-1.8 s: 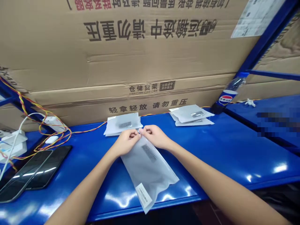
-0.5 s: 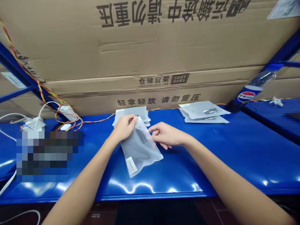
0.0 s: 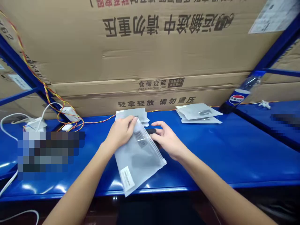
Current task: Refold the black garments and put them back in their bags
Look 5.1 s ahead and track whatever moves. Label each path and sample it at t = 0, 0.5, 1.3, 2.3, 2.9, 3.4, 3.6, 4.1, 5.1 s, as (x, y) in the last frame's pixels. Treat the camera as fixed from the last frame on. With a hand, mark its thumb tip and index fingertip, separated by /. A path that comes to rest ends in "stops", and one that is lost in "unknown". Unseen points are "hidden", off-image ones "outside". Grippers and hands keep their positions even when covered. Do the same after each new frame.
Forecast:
frosted plastic zip bag: (139, 157) (124, 161) (105, 150) stops
black garment: (152, 134) (158, 150) (171, 150) (179, 149) (180, 164) (180, 172) (174, 168) (169, 169) (174, 166)
left hand: (136, 119)/(134, 128) (130, 126)/(130, 126) (161, 159)/(162, 148) (149, 149)/(147, 142) (154, 181)/(155, 189) (161, 151)/(161, 153) (159, 133)/(155, 137) (157, 131)/(153, 133) (136, 185)/(141, 182)
right hand: (148, 136)/(151, 126) (155, 159)/(161, 140) (176, 151)/(179, 138) (218, 147)/(215, 138) (243, 179)/(243, 185) (211, 152)/(202, 151) (200, 131)/(195, 131) (185, 129)/(185, 130) (234, 177)/(224, 174)

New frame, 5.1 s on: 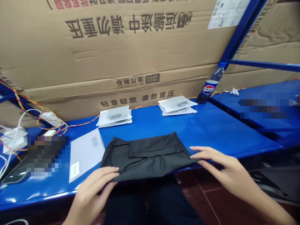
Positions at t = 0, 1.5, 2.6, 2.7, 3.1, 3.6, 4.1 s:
frosted plastic zip bag: (86, 153) (86, 153) (81, 154) (82, 154) (90, 158) (132, 151) (127, 152)
black garment: (148, 157) (148, 143) (131, 147) (135, 146) (151, 176) (131, 186) hidden
left hand: (112, 179)/(117, 175) (126, 163)/(132, 161) (102, 142)/(93, 140) (101, 144)/(96, 144) (94, 170)/(107, 155) (127, 169)/(138, 148) (128, 169)/(146, 150)
right hand: (197, 159)/(191, 157) (166, 140)/(170, 134) (124, 159)/(127, 139) (124, 164)/(129, 140) (166, 176)/(143, 164) (141, 182)/(126, 173) (135, 153)/(127, 155)

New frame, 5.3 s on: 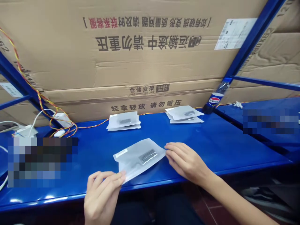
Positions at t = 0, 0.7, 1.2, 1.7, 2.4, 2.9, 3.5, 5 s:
frosted plastic zip bag: (140, 159) (151, 117) stops
frosted plastic zip bag: (184, 112) (184, 112) (178, 112) (155, 132) (139, 157) (135, 154) (144, 160) (103, 166)
black garment: hidden hidden hidden hidden hidden hidden (149, 138) (170, 141)
left hand: (119, 181)/(124, 182) (136, 166)/(140, 164) (137, 165)/(141, 164) (133, 130)/(133, 125) (139, 128)/(136, 134) (135, 124)/(132, 131) (141, 127)/(138, 136) (158, 149)/(160, 142)
right hand: (168, 156)/(160, 152) (159, 120)/(156, 115) (187, 106)/(188, 106) (161, 111)/(164, 114) (140, 142)/(148, 144) (140, 140)/(143, 142) (141, 145)/(145, 141) (177, 140)/(183, 131)

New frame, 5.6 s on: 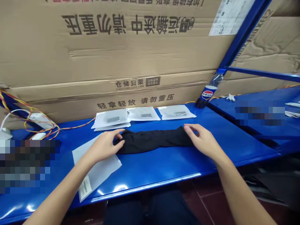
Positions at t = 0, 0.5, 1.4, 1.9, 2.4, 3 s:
black garment: (155, 139) (155, 150) (150, 161) (150, 163) (150, 161) (150, 156)
left hand: (124, 141)/(127, 132) (122, 168)/(125, 175) (139, 131)/(132, 137) (138, 131)/(131, 135) (138, 130)/(131, 135) (137, 128)/(132, 130)
right hand: (184, 128)/(183, 128) (202, 158)/(201, 153) (170, 124)/(170, 126) (165, 126)/(166, 126) (166, 124)/(167, 126) (172, 123)/(172, 123)

